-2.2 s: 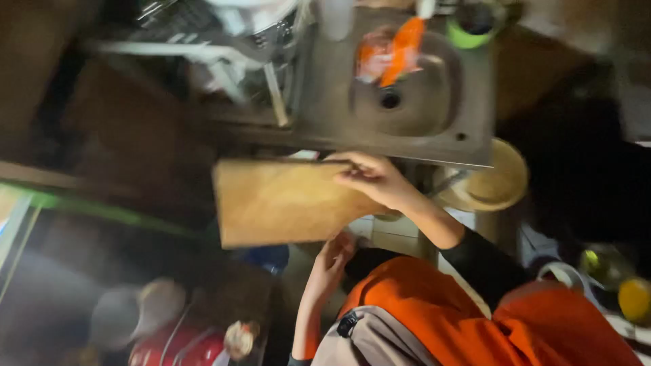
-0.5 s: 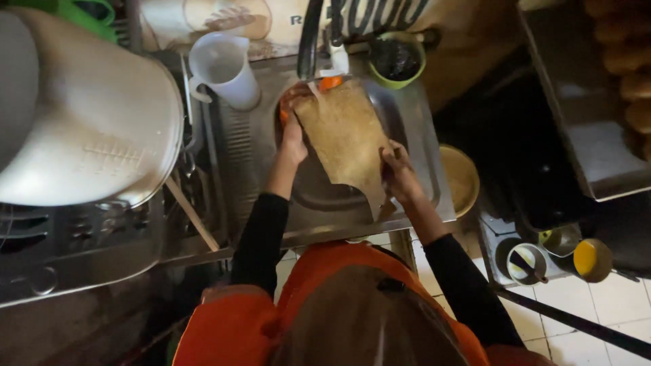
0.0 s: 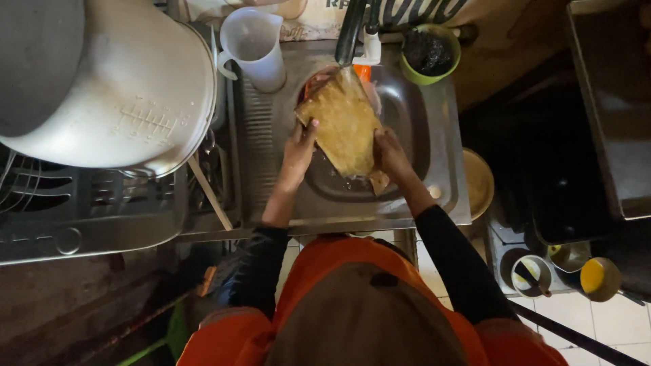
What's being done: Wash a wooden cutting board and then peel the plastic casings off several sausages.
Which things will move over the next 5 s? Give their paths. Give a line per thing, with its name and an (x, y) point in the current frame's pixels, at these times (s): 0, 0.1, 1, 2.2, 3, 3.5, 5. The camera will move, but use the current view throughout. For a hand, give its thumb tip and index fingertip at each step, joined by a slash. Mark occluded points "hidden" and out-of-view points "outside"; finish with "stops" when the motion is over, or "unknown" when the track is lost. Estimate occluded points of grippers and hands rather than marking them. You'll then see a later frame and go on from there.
wooden cutting board: (343, 124) (335, 121) (345, 103) (311, 117) (345, 108) (361, 101) (393, 133)
left hand: (316, 118)/(307, 118) (305, 115)/(295, 115) (285, 107)/(309, 99) (275, 131)/(283, 127) (301, 113)/(310, 108) (320, 92)/(310, 73) (343, 131)/(345, 133)
right hand: (376, 131)/(376, 132) (365, 132)/(366, 141) (401, 146)/(410, 120) (325, 114)/(328, 91) (388, 154)/(395, 132) (407, 144)/(421, 118) (396, 192)/(403, 206)

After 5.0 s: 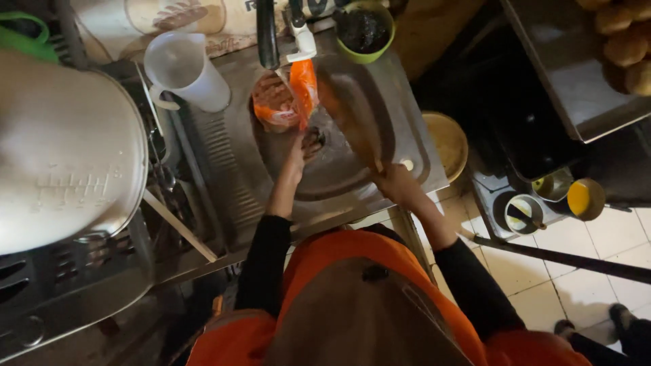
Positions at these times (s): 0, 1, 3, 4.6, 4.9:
wooden cutting board: (351, 120) (333, 165) (251, 195) stops
left hand: (304, 130)/(307, 131) (303, 149)/(288, 146) (282, 141)/(284, 141) (257, 160)/(250, 158) (256, 177)/(252, 177)
right hand: (369, 177)/(381, 188) (338, 219)/(352, 225) (282, 78)/(271, 78) (300, 89)/(303, 70) (303, 58)/(312, 55)

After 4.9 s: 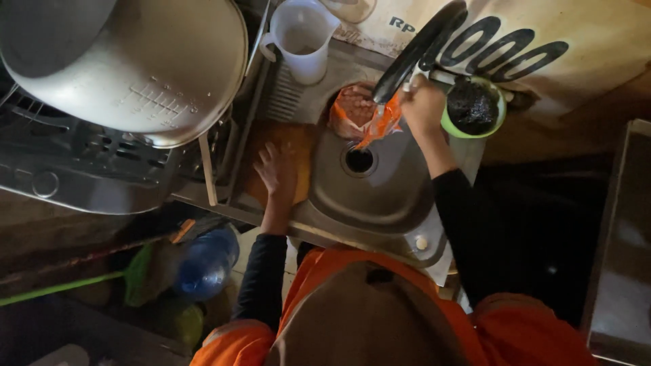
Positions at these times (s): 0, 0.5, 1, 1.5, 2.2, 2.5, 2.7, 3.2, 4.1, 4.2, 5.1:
orange sausage bag: (363, 112) (366, 109) (370, 117) (376, 146) (378, 211) (372, 210) (372, 208) (371, 212) (367, 226) stops
pink sausage: hidden hidden hidden hidden hidden hidden hidden hidden (358, 199) (355, 200) (350, 211)
left hand: (291, 151)/(288, 148) (359, 126)/(331, 110) (343, 110)/(328, 105) (338, 151)/(337, 139) (342, 205)/(343, 193) (349, 200)/(342, 192) (350, 199)/(354, 183) (358, 201)/(378, 190) (349, 201)/(360, 195) (346, 202)/(355, 197) (343, 204)/(339, 202)
right hand: (402, 87)/(412, 91) (389, 101)/(405, 109) (396, 116)/(401, 109) (409, 153)/(411, 151) (410, 225)/(413, 226) (388, 205)/(402, 200) (363, 201)/(370, 189) (373, 199)/(376, 190) (359, 209)/(357, 197) (357, 210)/(357, 201) (344, 222)/(345, 214)

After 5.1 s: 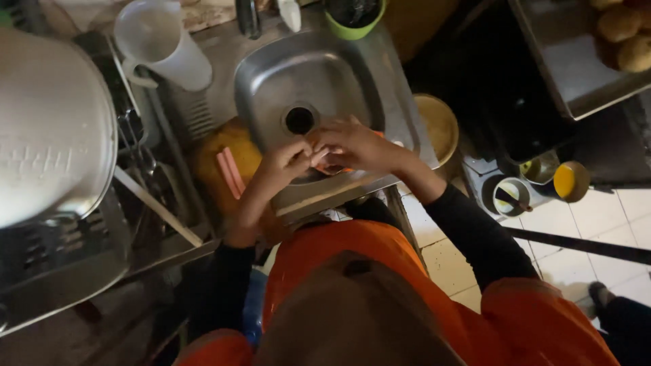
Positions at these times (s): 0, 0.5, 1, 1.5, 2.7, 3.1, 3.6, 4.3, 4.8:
orange sausage bag: (341, 161) (341, 161) (341, 161) (341, 161) (332, 150) (336, 154) stops
pink sausage: (319, 156) (320, 122) (323, 114) (345, 93) (236, 163) (238, 168) (240, 174) stops
clear plastic casing: hidden hidden hidden (309, 137) (252, 196) (264, 191) hidden hidden hidden
left hand: (310, 156)/(307, 158) (322, 146)/(317, 143) (324, 133)/(320, 121) (292, 164)/(297, 146) (234, 168)/(238, 165) (248, 160)/(252, 153) (296, 150)/(299, 150) (315, 127)/(315, 124) (302, 120)/(305, 121)
right hand: (316, 161)/(312, 155) (323, 118)/(315, 123) (324, 113)/(316, 119) (363, 79)/(362, 81) (332, 141)/(331, 136) (319, 140)/(320, 140) (321, 144)/(324, 140) (319, 132)/(314, 121) (314, 137)/(312, 122)

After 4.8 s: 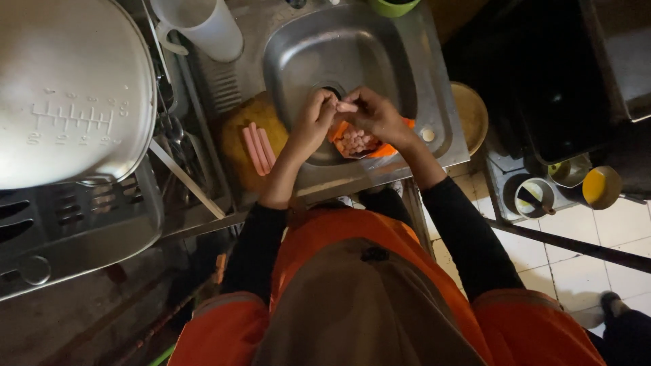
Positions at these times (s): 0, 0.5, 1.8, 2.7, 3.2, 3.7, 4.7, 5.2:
pink sausage: (347, 107) (342, 114) (342, 106) (344, 122) (344, 128) (352, 141) (351, 135) (351, 131)
left hand: (333, 102)/(336, 103) (333, 110)/(333, 113) (331, 104)/(336, 109) (337, 114)/(339, 114) (341, 122)/(345, 129) (347, 145)/(347, 141) (352, 150)/(349, 158) (357, 136)/(356, 137)
right hand: (344, 120)/(344, 104) (348, 119)/(338, 114) (348, 113)/(343, 104) (352, 121)/(349, 123) (360, 140)/(350, 131) (366, 142)/(363, 146) (366, 153)/(361, 155) (357, 122)/(346, 119)

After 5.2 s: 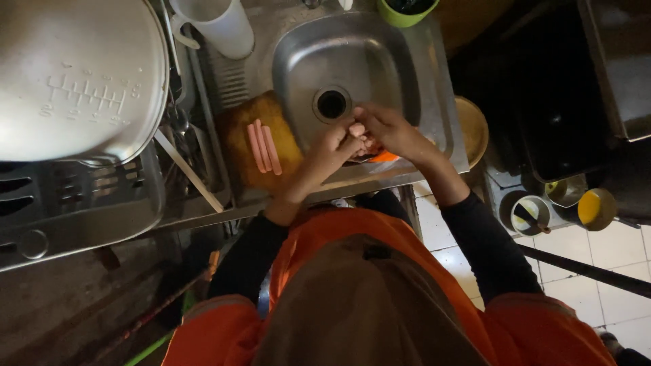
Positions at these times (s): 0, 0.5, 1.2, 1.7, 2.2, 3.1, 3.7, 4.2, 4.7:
orange sausage bag: (372, 148) (372, 148) (372, 148) (372, 148) (372, 148) (356, 140) (368, 140) stops
pink sausage: (357, 129) (356, 98) (383, 68) (311, 102) (277, 146) stops
pink sausage: hidden hidden hidden hidden hidden hidden (359, 110) (354, 110) (470, 146)
clear plastic casing: hidden hidden (334, 109) (225, 148) (256, 158) hidden hidden hidden hidden
left hand: (362, 136)/(361, 137) (345, 120)/(349, 125) (315, 135)/(321, 136) (225, 144)/(237, 155) (253, 147)/(242, 151) (321, 133)/(324, 139) (361, 114)/(361, 104) (349, 103)/(350, 102) (432, 141)/(427, 148)
right hand: (362, 122)/(351, 119) (348, 109)/(356, 88) (406, 53)/(403, 47) (314, 124)/(315, 120) (324, 143)/(327, 142) (368, 116)/(374, 111) (362, 115)/(363, 106) (361, 121)/(364, 108) (506, 154)/(502, 150)

